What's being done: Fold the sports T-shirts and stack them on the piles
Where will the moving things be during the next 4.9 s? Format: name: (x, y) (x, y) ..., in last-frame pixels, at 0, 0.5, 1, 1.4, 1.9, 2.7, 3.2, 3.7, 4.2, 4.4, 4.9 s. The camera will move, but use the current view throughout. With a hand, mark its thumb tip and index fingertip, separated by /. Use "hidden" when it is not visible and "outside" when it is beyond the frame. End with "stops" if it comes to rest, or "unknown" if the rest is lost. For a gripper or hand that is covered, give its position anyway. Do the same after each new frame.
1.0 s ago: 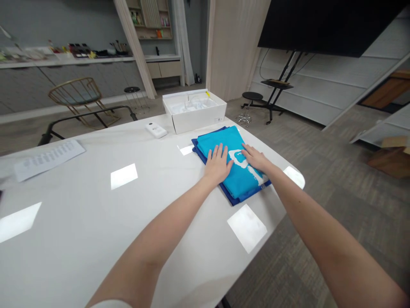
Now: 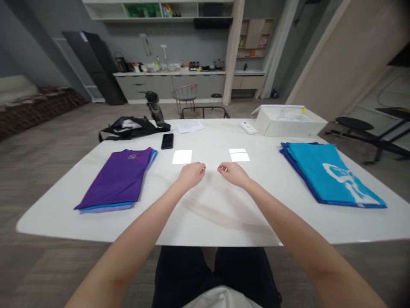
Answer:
purple T-shirt with pink sleeve: (119, 178) (106, 174) (108, 170) (151, 160) (231, 180) (228, 185) (224, 198) (224, 193) (213, 197) stops
left hand: (202, 170)/(205, 169) (136, 179)/(135, 179) (135, 172)/(137, 174) (192, 158)/(194, 161) (222, 173)/(224, 172) (194, 167)/(196, 166) (197, 182)/(197, 177) (189, 175)/(190, 174) (164, 184)/(163, 183) (161, 185)/(154, 179) (181, 180)/(181, 176)
right hand: (220, 169)/(218, 171) (147, 168)/(143, 167) (147, 166)/(148, 169) (206, 153)/(206, 156) (260, 171)/(260, 172) (262, 208)/(266, 210) (209, 177)/(207, 173) (224, 177)/(226, 180) (209, 175)/(207, 171) (197, 174)/(200, 167) (221, 166)/(224, 168)

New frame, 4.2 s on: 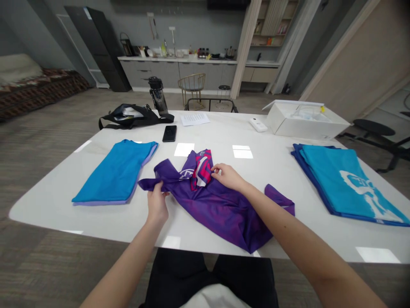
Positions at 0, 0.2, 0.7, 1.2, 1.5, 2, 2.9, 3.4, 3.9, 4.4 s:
purple T-shirt with pink sleeve: (217, 204) (216, 206) (219, 204) (219, 199) (220, 198) (222, 199) (220, 192) (223, 177) (221, 171) (226, 162)
left hand: (162, 182)/(162, 181) (159, 183)/(152, 176) (181, 178)/(182, 173) (181, 175)/(184, 172) (190, 171)/(190, 171) (193, 174)/(193, 166) (195, 142)/(195, 143) (202, 127)/(200, 129) (200, 123)/(198, 122) (221, 155)/(221, 154)
right hand: (213, 175)/(211, 171) (200, 173)/(203, 165) (227, 166)/(230, 168) (261, 161)/(262, 161) (243, 169)/(246, 170) (308, 184)/(309, 185) (234, 143)/(235, 144) (233, 128)/(234, 129) (235, 126)/(236, 125) (231, 153)/(230, 154)

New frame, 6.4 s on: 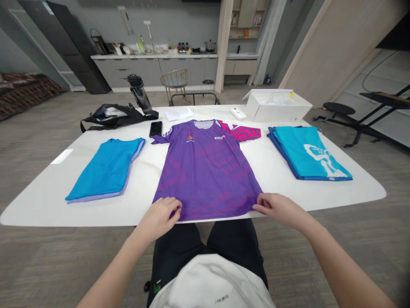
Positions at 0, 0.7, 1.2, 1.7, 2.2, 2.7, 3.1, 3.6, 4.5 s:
purple T-shirt with pink sleeve: (207, 169) (208, 168) (207, 168) (207, 169) (204, 170) (202, 164) (201, 163) (200, 166) (208, 171)
left hand: (178, 208)/(179, 210) (186, 184)/(186, 186) (190, 177)/(190, 176) (196, 172)/(196, 161) (175, 130)/(175, 127) (175, 130)/(173, 131) (158, 132)/(157, 133) (156, 126)/(158, 124) (202, 134)/(199, 130)
right hand: (255, 203)/(260, 206) (239, 179)/(240, 181) (231, 173)/(229, 174) (219, 164)/(220, 155) (205, 132)/(205, 132) (179, 127)/(178, 125) (179, 125)/(179, 126) (178, 126)/(178, 125) (246, 131)/(248, 133)

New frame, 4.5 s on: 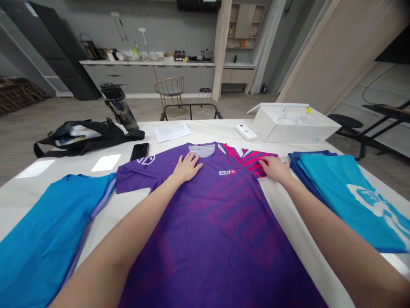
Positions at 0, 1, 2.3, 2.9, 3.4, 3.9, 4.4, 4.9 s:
purple T-shirt with pink sleeve: (210, 218) (205, 213) (204, 210) (209, 211) (209, 220) (206, 225) (208, 231) (210, 230)
left hand: (201, 164)/(198, 156) (189, 154)/(182, 148) (191, 148)/(186, 142) (201, 199)/(197, 184) (215, 285)/(209, 247) outside/(159, 301) outside outside
right hand: (260, 160)/(261, 161) (214, 152)/(219, 145) (211, 145)/(214, 140) (224, 187)/(228, 174) (223, 280)/(221, 243) outside/(282, 274) outside outside

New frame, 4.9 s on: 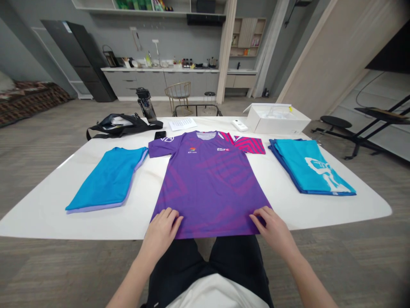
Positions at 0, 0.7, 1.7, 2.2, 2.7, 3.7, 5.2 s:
purple T-shirt with pink sleeve: (209, 178) (212, 180) (213, 171) (214, 168) (211, 171) (201, 170) (198, 182)
left hand: (180, 218)/(177, 222) (212, 152)/(214, 151) (230, 134)/(231, 132) (233, 132)/(234, 133) (221, 131)/(222, 139) (201, 130)/(198, 130) (237, 187)/(240, 182)
right hand: (253, 215)/(255, 219) (237, 148)/(237, 149) (260, 139)/(260, 140) (255, 134)/(256, 136) (226, 128)/(223, 128) (223, 130)/(224, 131) (252, 191)/(255, 194)

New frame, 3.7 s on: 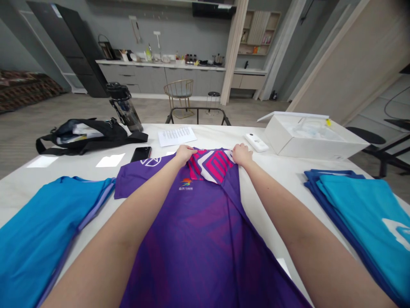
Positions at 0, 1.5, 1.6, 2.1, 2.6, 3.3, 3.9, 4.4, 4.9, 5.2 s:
purple T-shirt with pink sleeve: (199, 222) (191, 276) (190, 281) outside (193, 285) (192, 282) (193, 268) (193, 248) (194, 232) (194, 230)
left hand: (202, 151)/(197, 151) (274, 307)/(277, 287) outside/(296, 306) outside outside outside outside (197, 170)/(195, 168) (195, 162)/(191, 160) (194, 159)/(192, 160)
right hand: (234, 150)/(235, 150) outside/(304, 307) outside outside outside outside outside (241, 167)/(236, 164) (235, 155)/(234, 156) (234, 159)/(232, 157)

